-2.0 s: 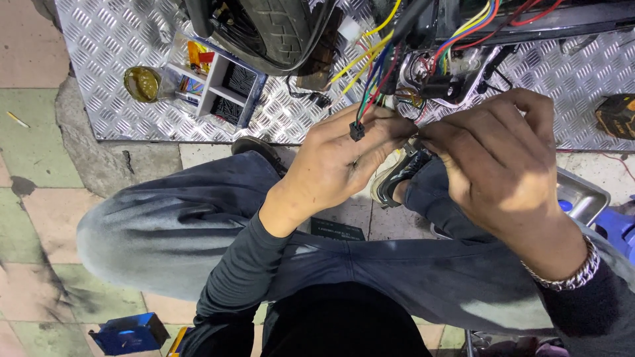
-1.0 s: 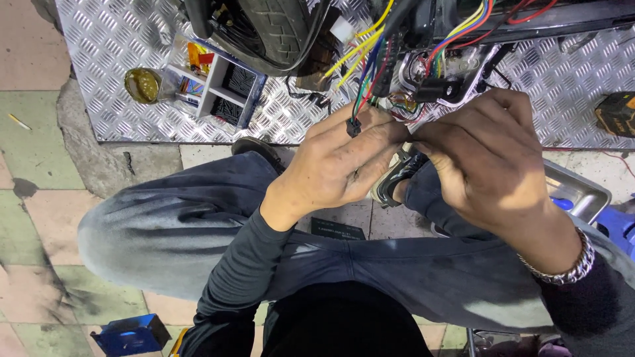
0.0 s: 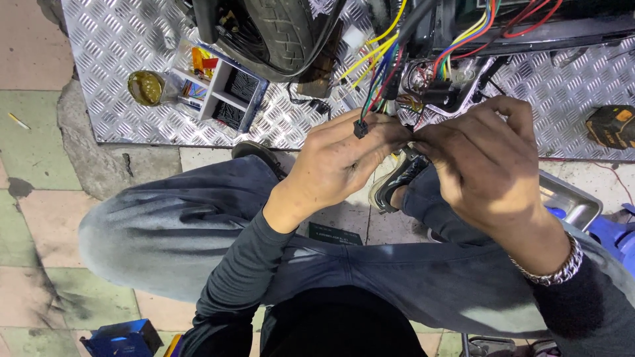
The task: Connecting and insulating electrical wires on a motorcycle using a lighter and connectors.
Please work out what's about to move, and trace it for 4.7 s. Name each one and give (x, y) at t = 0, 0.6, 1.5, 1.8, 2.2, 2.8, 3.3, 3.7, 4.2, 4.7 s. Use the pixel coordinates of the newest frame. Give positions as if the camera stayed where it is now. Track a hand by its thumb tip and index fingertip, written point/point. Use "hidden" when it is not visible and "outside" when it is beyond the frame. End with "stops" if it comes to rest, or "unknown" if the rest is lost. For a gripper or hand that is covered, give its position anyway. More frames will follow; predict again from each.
orange lighter: (197, 59) (197, 59) (197, 59) (197, 59) (197, 59) (255, 103) (317, 150) (380, 197) (446, 193) (361, 183)
short orange wire with red connector: hidden hidden hidden hidden hidden hidden hidden hidden (349, 88) (302, 124)
multicolored wiring harness: (399, 107) (402, 107) (400, 112) (395, 122) stops
left hand: (391, 148)/(404, 137) (391, 145)/(400, 122) (396, 146)/(404, 137) (334, 154)/(320, 153) (199, 196)/(238, 203) (220, 64)/(210, 57) (221, 81)/(207, 75) (374, 184)/(366, 165) (360, 109)/(347, 96) (320, 127)/(302, 119)
right hand: (420, 139)/(424, 141) (424, 141)/(425, 137) (434, 165)/(439, 159) (484, 153)/(503, 129) (409, 206)/(410, 193) (287, 139)/(286, 129) (285, 128)/(289, 115) (376, 184)/(364, 178) (425, 176)/(405, 152) (364, 140)/(335, 173)

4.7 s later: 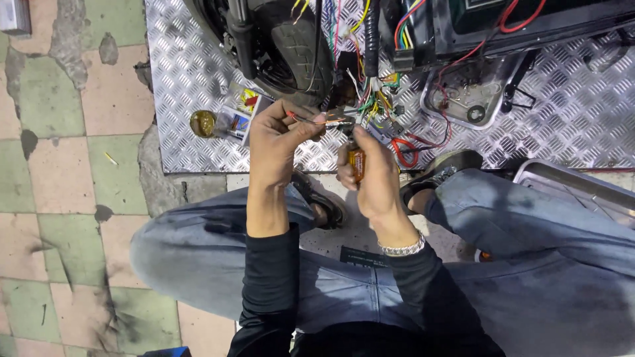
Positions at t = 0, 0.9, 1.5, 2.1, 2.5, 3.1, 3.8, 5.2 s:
orange lighter: (355, 159) (343, 149) (344, 146) (340, 147) (339, 150) (336, 152) (343, 145) (379, 180)
short orange wire with red connector: (310, 120) (311, 131) (312, 129) (314, 126) (314, 129) (310, 130) (316, 126) (352, 158)
left hand: (323, 120)/(310, 117) (325, 133)/(311, 122) (326, 133)/(313, 121) (325, 131)/(310, 117) (326, 133)/(310, 116) (323, 131)/(303, 110) (328, 131)/(308, 112) (371, 169)/(368, 148)
right hand: (361, 126)/(339, 160) (364, 127)/(339, 134) (369, 128)/(344, 131) (360, 129)/(346, 134) (358, 131)/(342, 136) (358, 131)/(336, 130) (368, 126)/(344, 126) (357, 157)/(356, 151)

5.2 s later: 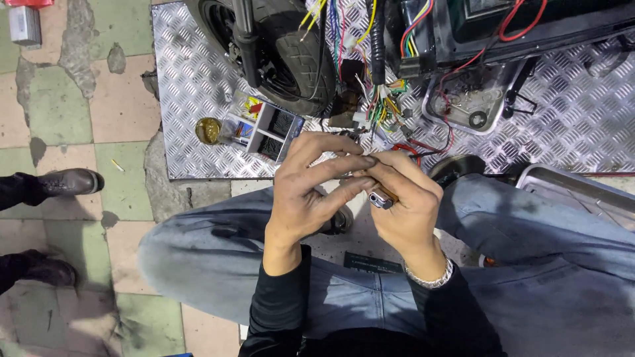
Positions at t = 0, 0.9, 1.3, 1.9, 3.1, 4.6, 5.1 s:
orange lighter: (382, 195) (414, 192) (405, 201) (463, 185) (459, 161) (463, 168) (422, 148)
short orange wire with red connector: (355, 173) (380, 169) (375, 177) (418, 181) (422, 167) (422, 171) (401, 152)
left hand: (374, 183)/(371, 162) (377, 174)/(373, 159) (373, 173)/(374, 173) (375, 146)/(370, 131) (389, 132)/(383, 118) (369, 147)/(368, 128) (379, 128)/(383, 120)
right hand: (360, 170)/(360, 164) (383, 165)/(386, 167) (379, 177)/(378, 179) (435, 163)/(430, 164) (435, 139)/(426, 142) (427, 156)/(426, 164) (384, 144)/(388, 121)

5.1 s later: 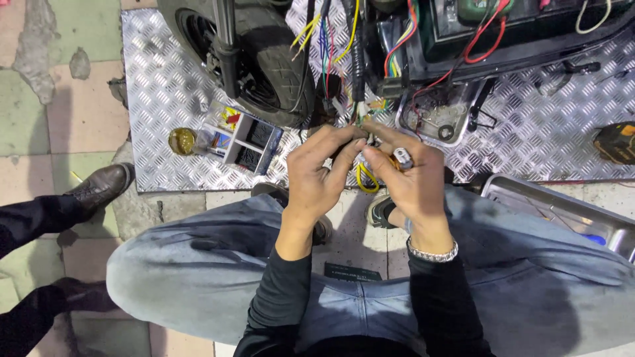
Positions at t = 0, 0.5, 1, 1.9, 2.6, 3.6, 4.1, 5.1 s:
orange lighter: (400, 159) (399, 154) (391, 158) (387, 158) (390, 153) (417, 145) (377, 152) (397, 123)
short orange wire with red connector: (380, 162) (361, 145) (350, 152) (348, 152) (351, 148) hidden hidden hidden
multicolored wiring harness: (362, 121) (356, 120) (351, 121) (349, 122) (349, 121) (360, 119) (355, 124) (356, 126)
left hand: (361, 139)/(365, 132) (310, 109)/(306, 101) (316, 109)/(313, 112) (330, 119)/(315, 114) (344, 131)/(328, 117) (350, 140)/(347, 131) (347, 144)/(340, 131) (349, 138)/(353, 131)
right hand: (365, 154)/(369, 133) (359, 137)/(363, 131) (348, 141)/(355, 134) (351, 141)/(355, 136) (355, 135)/(353, 130) (396, 127)/(387, 117) (353, 143)/(351, 117) (374, 124)/(368, 112)

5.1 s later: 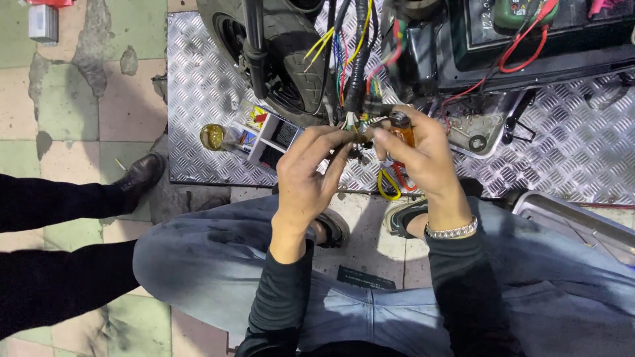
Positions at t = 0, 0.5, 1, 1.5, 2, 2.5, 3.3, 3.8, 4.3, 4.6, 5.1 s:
orange lighter: (401, 130) (394, 132) (392, 138) (399, 139) (400, 162) (378, 161) (420, 197) (404, 196) (376, 154) (371, 156) (361, 163)
short orange wire with red connector: hidden hidden hidden hidden hidden hidden (376, 186) (355, 204) (346, 137) (339, 140) (341, 141)
multicolored wiring harness: (357, 131) (358, 130) (354, 133) (359, 128) (354, 129) (344, 134) (338, 145) (325, 142) (331, 132) stops
left hand: (349, 142)/(353, 136) (350, 140)/(351, 136) (341, 148)/(342, 148) (353, 149)/(339, 146) (341, 142)/(342, 140) (325, 137)/(329, 137) (318, 143)/(318, 133) (324, 139)/(318, 129) (335, 145)/(332, 138) (337, 146)/(333, 134) (337, 144)/(335, 132)
right hand: (378, 129)/(373, 117) (363, 138)/(367, 123) (361, 139)/(368, 113) (368, 132)/(386, 112) (365, 136)/(375, 119) (364, 139)/(356, 139) (382, 179)/(386, 175) (371, 181)/(370, 178) (349, 135)/(343, 127) (348, 137)/(342, 133) (346, 137)/(339, 134)

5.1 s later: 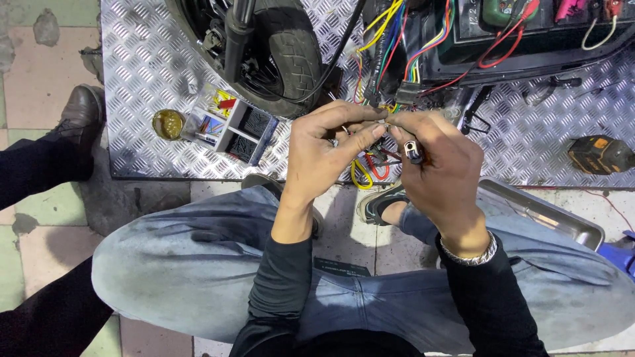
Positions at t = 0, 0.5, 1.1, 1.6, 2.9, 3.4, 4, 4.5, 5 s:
orange lighter: (413, 151) (418, 151) (415, 135) (401, 139) (420, 113) (418, 126) (415, 141) (407, 154) (384, 161)
short orange wire with red connector: (388, 127) (386, 127) hidden hidden hidden hidden (371, 143) (367, 140) (365, 140)
left hand: (381, 130)/(378, 117) (381, 131)/(379, 120) (376, 126)/(379, 120) (378, 125)/(379, 121) (384, 135)/(382, 124) (375, 143)/(376, 128) (368, 148)/(369, 139) (357, 140)/(360, 132) (350, 139)/(350, 137)
right hand: (397, 123)/(388, 119) (388, 126)/(391, 121) (393, 116)/(389, 118) (390, 124)/(391, 114) (396, 122)/(396, 123) (400, 137)/(387, 121) (383, 144)/(370, 142) (377, 146)/(368, 142) (388, 147)/(371, 134)

